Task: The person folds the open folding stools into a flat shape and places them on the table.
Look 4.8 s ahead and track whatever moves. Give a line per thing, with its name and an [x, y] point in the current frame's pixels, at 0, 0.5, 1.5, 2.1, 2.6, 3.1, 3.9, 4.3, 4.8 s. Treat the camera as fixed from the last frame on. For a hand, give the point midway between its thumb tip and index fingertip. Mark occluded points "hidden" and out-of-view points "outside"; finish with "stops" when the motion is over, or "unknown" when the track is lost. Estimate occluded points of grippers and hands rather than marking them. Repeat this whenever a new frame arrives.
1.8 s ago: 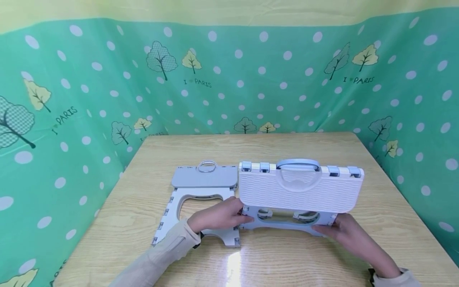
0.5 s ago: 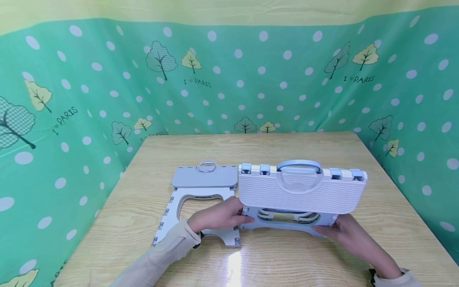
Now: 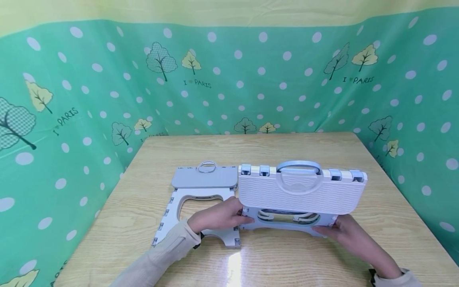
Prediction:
left hand: [257, 212] [258, 212] [253, 201] stops
right hand: [311, 221] [311, 221] [323, 213] [322, 214] stops

